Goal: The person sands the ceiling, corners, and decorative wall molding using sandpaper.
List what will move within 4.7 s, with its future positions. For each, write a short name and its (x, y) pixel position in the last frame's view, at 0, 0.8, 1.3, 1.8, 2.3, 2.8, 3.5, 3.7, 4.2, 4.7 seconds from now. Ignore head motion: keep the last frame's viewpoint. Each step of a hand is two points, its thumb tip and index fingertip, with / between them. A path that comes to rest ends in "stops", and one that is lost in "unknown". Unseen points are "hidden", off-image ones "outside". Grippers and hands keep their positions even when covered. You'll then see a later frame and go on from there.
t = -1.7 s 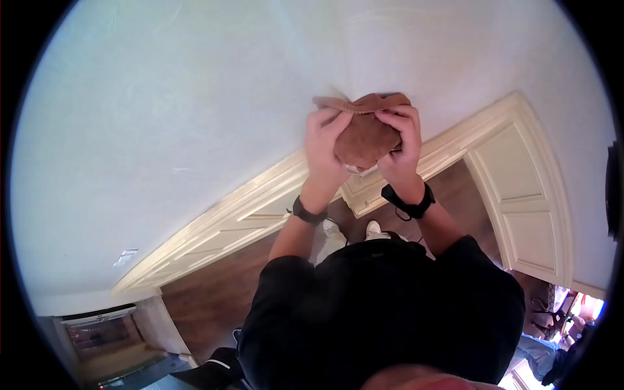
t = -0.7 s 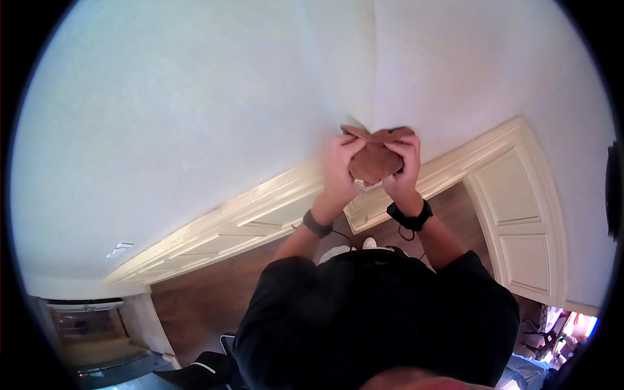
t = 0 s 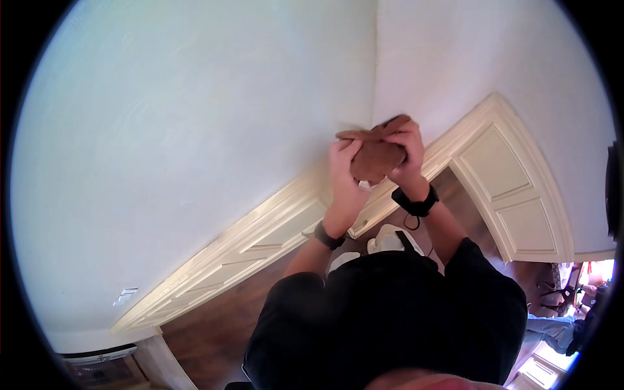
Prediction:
brown cloth sanding pad: (375, 152) (430, 100) (420, 122) (447, 83) (403, 156) (408, 168) (392, 181) (393, 178) (390, 184) (363, 205)
left hand: (375, 167)/(359, 139) (419, 117)/(419, 91) (414, 138)/(412, 114) (440, 92)/(437, 74) (396, 169)/(393, 161) (406, 180)/(400, 174) (400, 193)/(390, 188) (400, 191)/(391, 185) (393, 196)/(383, 188) (369, 213)/(360, 204)
right hand: (374, 146)/(386, 138) (432, 104)/(439, 85) (421, 126)/(427, 110) (447, 86)/(458, 67) (411, 157)/(413, 150) (413, 172)/(413, 166) (399, 184)/(397, 178) (402, 182)/(400, 176) (397, 187)/(394, 181) (371, 205)/(368, 199)

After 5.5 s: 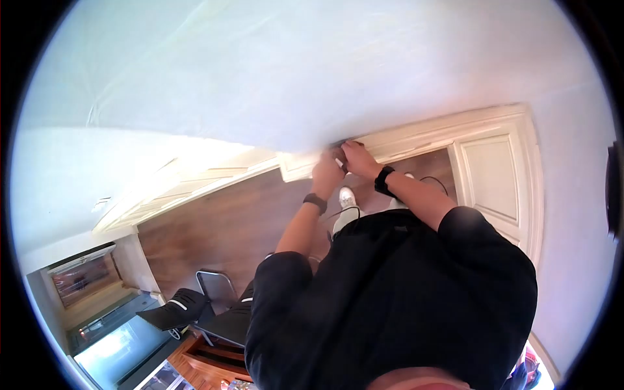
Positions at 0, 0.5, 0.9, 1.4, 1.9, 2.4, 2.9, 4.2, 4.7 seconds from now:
brown cloth sanding pad: (339, 151) (425, 127) (462, 123) (495, 101) (445, 94) (448, 57) (438, 89) (318, 111) (198, 79)
left hand: (345, 164)/(338, 154) (430, 140)/(418, 129) (462, 135)/(454, 122) (486, 117)/(492, 94) (433, 109)/(432, 85) (428, 76)/(434, 33) (439, 123)/(440, 78) (340, 117)/(313, 109) (193, 71)/(171, 70)
right hand: (343, 162)/(344, 153) (429, 139)/(431, 130) (463, 132)/(463, 121) (500, 111)/(501, 97) (455, 100)/(456, 85) (460, 69)/(467, 42) (428, 96)/(443, 79) (335, 120)/(336, 111) (243, 78)/(224, 64)

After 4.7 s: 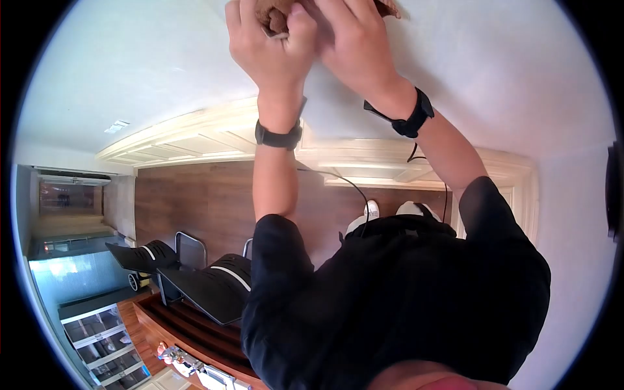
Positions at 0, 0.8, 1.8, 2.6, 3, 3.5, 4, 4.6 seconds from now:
brown cloth sanding pad: (293, 12) (343, 106) (381, 84) (557, 77) (523, 107) (587, 105) (565, 126) (569, 112)
left hand: (294, 6)/(280, 2) (357, 114)/(339, 102) (391, 97)/(374, 73) (563, 93)/(566, 72) (532, 114)/(525, 95) (592, 114)/(589, 101) (564, 137)/(572, 123) (574, 117)/(572, 109)
right hand: (313, 24)/(311, 8) (349, 116)/(343, 105) (382, 97)/(389, 85) (543, 84)/(557, 82) (515, 113)/(523, 112) (581, 107)/(590, 106) (558, 125)/(557, 122) (563, 115)/(570, 116)

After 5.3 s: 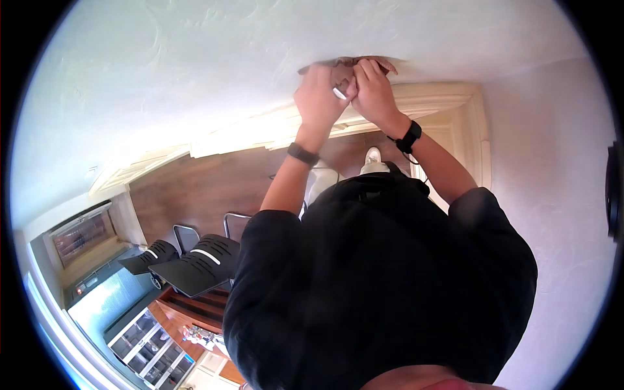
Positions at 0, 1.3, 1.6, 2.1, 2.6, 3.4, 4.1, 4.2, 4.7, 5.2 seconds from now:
brown cloth sanding pad: (344, 72) (344, 98) (342, 102) (286, 114) (301, 112) (435, 91) (486, 119) (485, 128) (487, 187) (481, 173)
left hand: (352, 81)/(337, 75) (346, 107)/(336, 106) (342, 108)/(334, 107) (286, 119)/(280, 118) (304, 122)/(290, 118) (435, 101)/(421, 88) (492, 123)/(487, 116) (487, 135)/(483, 125) (485, 191)/(487, 179) (481, 181)/(481, 168)
right hand: (349, 83)/(351, 74) (340, 106)/(341, 104) (344, 109)/(342, 102) (289, 121)/(290, 116) (300, 120)/(297, 114) (436, 98)/(434, 91) (485, 119)/(485, 113) (484, 132)/(484, 128) (483, 191)/(487, 187) (478, 181)/(483, 177)

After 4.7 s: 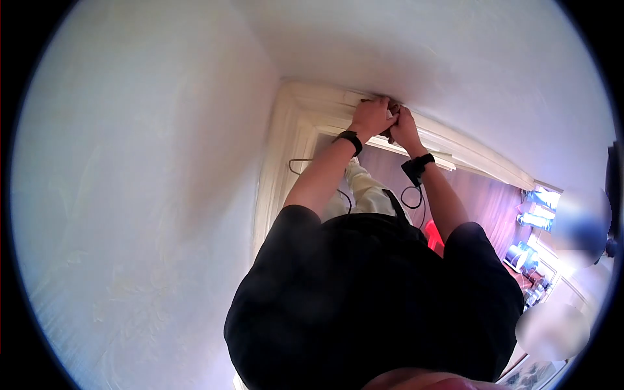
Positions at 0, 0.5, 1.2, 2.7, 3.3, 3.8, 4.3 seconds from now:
brown cloth sanding pad: (392, 109) (370, 121) (548, 139) (518, 84) (545, 24) (402, 15) hidden
left hand: (395, 116)/(384, 104) (378, 127)/(365, 117) (535, 149)/(560, 135) (501, 107)/(529, 72) unknown
right hand: (394, 117)/(392, 108) (378, 129)/(376, 118) (539, 143)/(555, 140) (501, 103)/(531, 82) (527, 61)/(560, 41) (419, 43)/(422, 10) unknown

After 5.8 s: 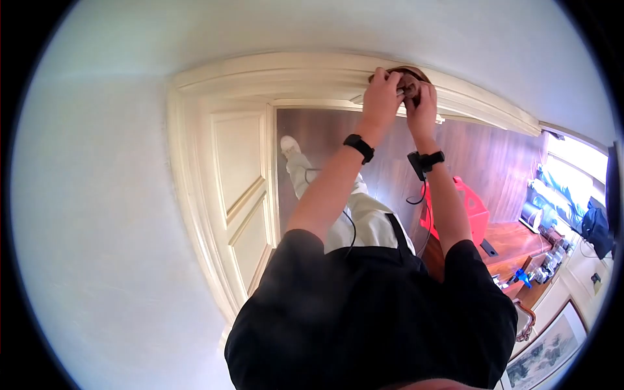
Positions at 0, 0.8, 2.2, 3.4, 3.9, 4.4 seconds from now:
brown cloth sanding pad: (408, 83) (397, 108) (259, 100) (311, 109) (305, 97) (334, 93)
left hand: (401, 95)/(399, 78) (390, 117)/(392, 100) (253, 104)/(249, 95) (310, 116)/(302, 104) (304, 101)/(297, 93) (325, 100)/(325, 92)
right hand: (407, 95)/(414, 85) (395, 118)/(401, 112) (263, 107)/(261, 97) (317, 113)/(317, 103) (308, 97)/(311, 89) (327, 96)/(340, 88)

